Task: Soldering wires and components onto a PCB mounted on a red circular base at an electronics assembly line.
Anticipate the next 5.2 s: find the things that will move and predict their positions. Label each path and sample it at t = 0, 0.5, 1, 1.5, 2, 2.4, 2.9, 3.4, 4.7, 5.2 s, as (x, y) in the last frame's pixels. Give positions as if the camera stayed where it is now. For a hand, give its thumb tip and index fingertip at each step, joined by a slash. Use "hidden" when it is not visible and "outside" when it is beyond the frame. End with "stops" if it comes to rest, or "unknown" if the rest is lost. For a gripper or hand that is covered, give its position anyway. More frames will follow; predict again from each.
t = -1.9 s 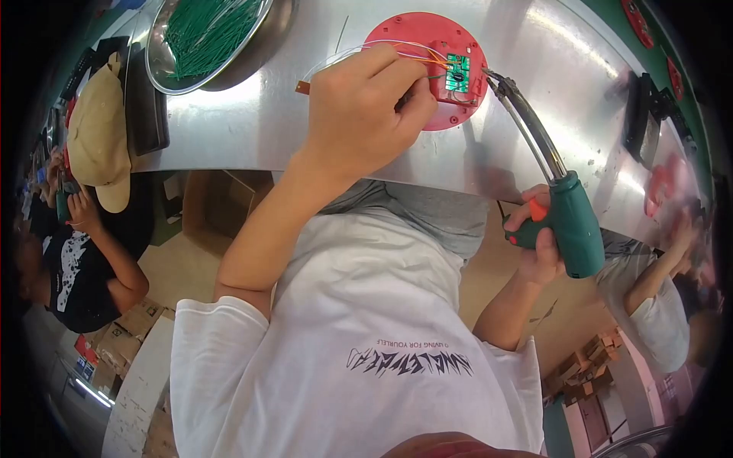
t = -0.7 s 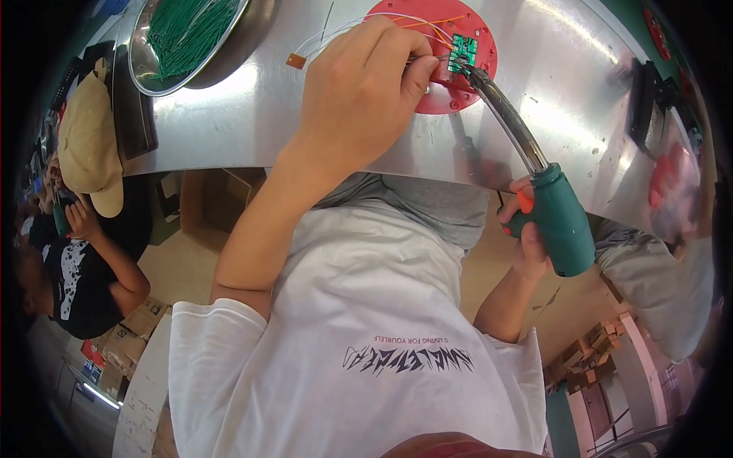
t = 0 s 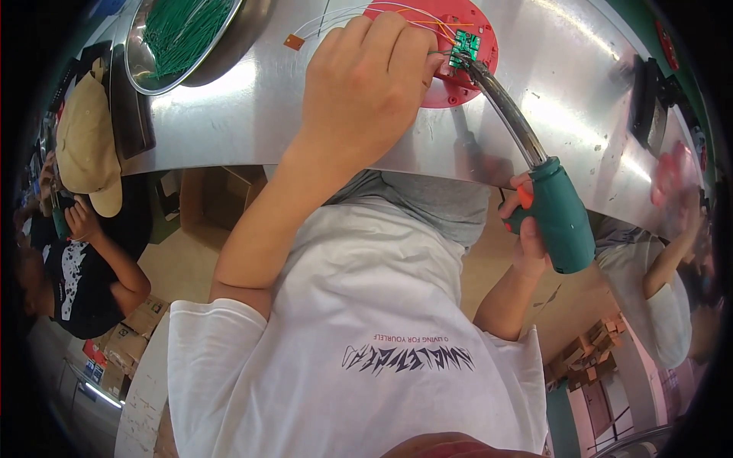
green soldering gun: (554, 192) (577, 191) (602, 143) (609, 176) (600, 176) (614, 183) (604, 176) (609, 148) (625, 185) (611, 203)
red round base with circuit board: (434, 48) (434, 48) (433, 41) (512, 10) hidden hidden hidden hidden hidden hidden
red round base with circuit board: hidden hidden hidden hidden hidden hidden hidden (415, 23) (398, 29) (398, 29)
left hand: (438, 59)/(433, 49) (432, 64)/(420, 58) (393, 41)/(385, 31) outside unknown
right hand: (525, 220)/(532, 172) (546, 219)/(547, 167) (582, 156)/(578, 144) (601, 179)/(593, 167) (579, 162)/(573, 151) (606, 188)/(591, 159) (593, 176)/(584, 157) (596, 147)/(580, 137) (617, 184)/(595, 152) (591, 209)/(578, 161)

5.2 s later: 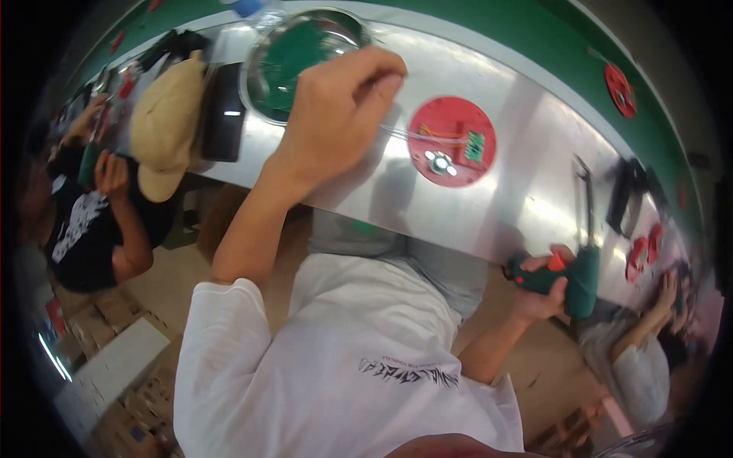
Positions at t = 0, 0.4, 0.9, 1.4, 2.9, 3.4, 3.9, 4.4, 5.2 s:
green soldering gun: (582, 275) (535, 253) (531, 248) (546, 254) (538, 248) (587, 238) (586, 235) (585, 236) (592, 244)
thin green wire: (399, 82) (402, 117) (402, 117) (401, 117) (403, 118) (403, 117) (403, 116) (402, 117) hidden
left hand: (396, 86)/(394, 75) (447, 153)/(447, 151) (445, 152)/(448, 146) (447, 152)/(448, 147) (453, 155)/(458, 149) (449, 155)/(458, 149) (445, 150)/(453, 144) (444, 149)/(451, 142) (463, 155)/(461, 146)
right hand: (566, 280)/(558, 246) (512, 273)/(516, 243) (507, 272)/(510, 249) (524, 274)/(522, 245) (517, 270)/(515, 246) (578, 253)/(559, 226) (576, 247)/(559, 224) (573, 246)/(558, 224) (584, 247)/(565, 223)

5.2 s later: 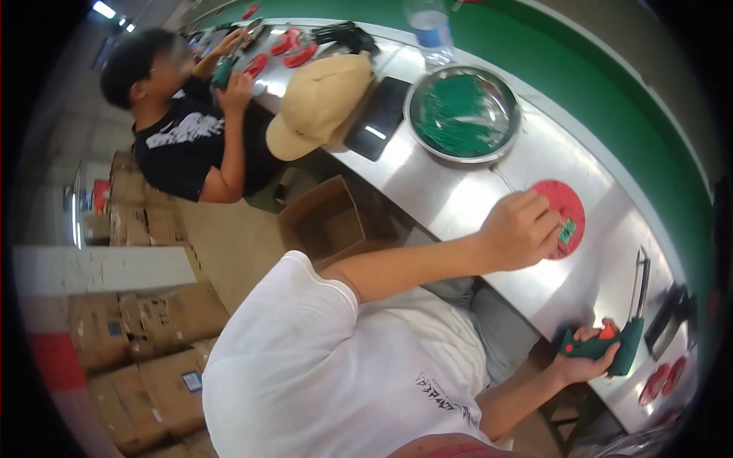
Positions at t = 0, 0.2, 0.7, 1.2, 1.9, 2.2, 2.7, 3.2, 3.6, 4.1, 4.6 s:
green soldering gun: (625, 342) (627, 335) (626, 359) (624, 355) (627, 351) (628, 343) (626, 344) (621, 349) (569, 321) (574, 319) (592, 328)
red round base with circuit board: (554, 219) (547, 216) (617, 158) (671, 156) stops
red round base with circuit board: outside outside outside outside (552, 14) (572, 186) (541, 210) stops
thin green wire: hidden hidden hidden hidden hidden hidden hidden (502, 110) (548, 215) stops
left hand: (551, 229)/(553, 221) (554, 217)/(555, 206) (606, 203)/(619, 176) (525, 5)/(520, 0) (529, 24)/(526, 20) (568, 171)/(570, 164) (487, 106)/(492, 99) (502, 114)/(502, 108) (539, 217)/(542, 213) stops
right hand: (618, 344)/(610, 318) (621, 337)/(611, 315) (623, 355)/(621, 329) (619, 353)/(614, 331) (626, 340)/(619, 319) (622, 340)/(616, 317) (619, 346)/(613, 322) (610, 352)/(605, 326) (540, 330)/(555, 317) (551, 327)/(563, 309) (568, 336)/(581, 307)

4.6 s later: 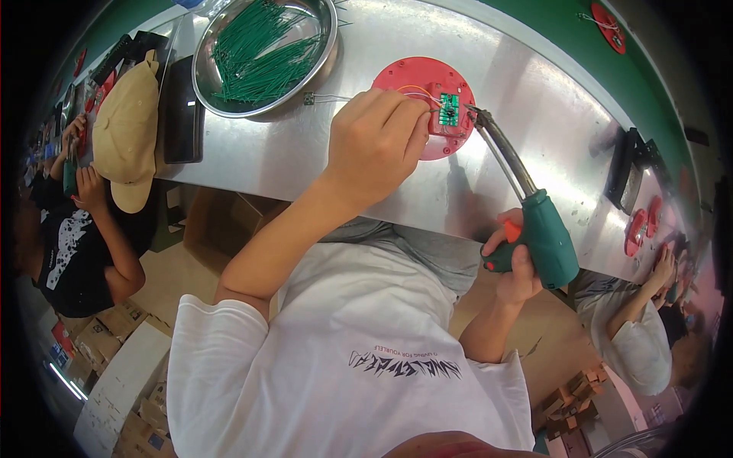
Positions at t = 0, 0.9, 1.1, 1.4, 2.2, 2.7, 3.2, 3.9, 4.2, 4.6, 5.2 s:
green soldering gun: (545, 226) (525, 222) (522, 224) (531, 223) (580, 202) (590, 197) (600, 221) (601, 218) (601, 209) (598, 207) (593, 206)
red round base with circuit board: (423, 108) (423, 108) (423, 108) (423, 108) (423, 108) (427, 91) (588, 11) stops
black smartphone: (182, 110) (182, 110) (182, 110) (182, 110) (182, 110) (182, 110) (182, 110) (192, 98) (186, 106) (189, 111) (187, 97)
left hand: (422, 118)/(421, 113) (418, 121)/(427, 114) (419, 124)/(427, 115) (418, 125)/(427, 118) (414, 133)/(426, 121) (440, 121)/(459, 88) (236, 85)/(215, 71) (215, 109)/(190, 105) (220, 120)/(174, 121) (215, 125)/(166, 131) (206, 107)/(164, 102)
right hand: (518, 247)/(522, 202) (499, 247)/(507, 206) (499, 249)/(507, 209) (509, 247)/(507, 216) (571, 206)/(555, 188) (582, 198)/(563, 179) (597, 219)/(579, 196) (598, 216)/(581, 193) (598, 206)/(579, 183) (591, 207)/(571, 185) (586, 205)/(565, 184)

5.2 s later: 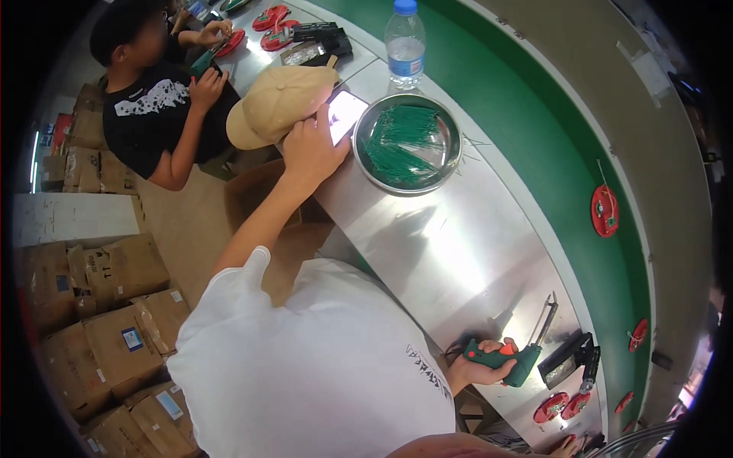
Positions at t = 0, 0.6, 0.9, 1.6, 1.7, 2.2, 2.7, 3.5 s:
green soldering gun: (522, 364) (523, 361) (525, 363) (536, 350) stops
left hand: (345, 135)/(325, 103) (289, 140)/(277, 135) (256, 192)/(253, 204) (249, 265)/(253, 273) (249, 264)/(252, 270) (211, 246)/(216, 252) (131, 237)/(147, 245) (296, 413)/(356, 410)
right hand: (517, 360)/(511, 341) (519, 354)/(511, 336) (516, 352)/(515, 338) (521, 334)/(527, 322) (520, 333)/(526, 323) (520, 330)/(524, 323) stops

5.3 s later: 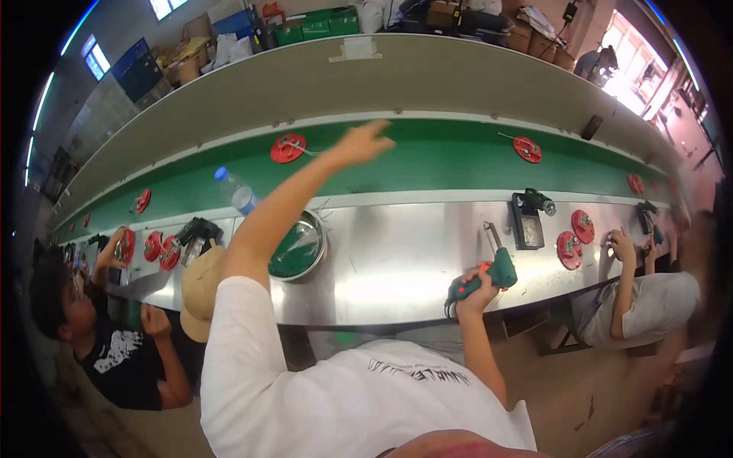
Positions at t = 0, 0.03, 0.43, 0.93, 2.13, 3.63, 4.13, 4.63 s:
green soldering gun: (500, 267) (495, 262) (488, 263) (486, 260) (505, 262) (453, 292) (450, 286) (454, 282)
red round base with circuit board: (289, 148) (289, 148) (293, 151) (313, 159) (381, 260) stops
left hand: (394, 144)/(389, 123) (373, 134)/(363, 115) (298, 145)/(282, 143) (306, 153)/(302, 150) (294, 228)/(293, 226) (381, 265)/(380, 261) stops
right hand: (479, 270)/(485, 264) (478, 269)/(484, 263) (467, 270)/(470, 264) (465, 266)/(467, 262) (486, 266)/(488, 261) (446, 308)/(441, 296) (443, 306)/(439, 289) (445, 303)/(442, 284)

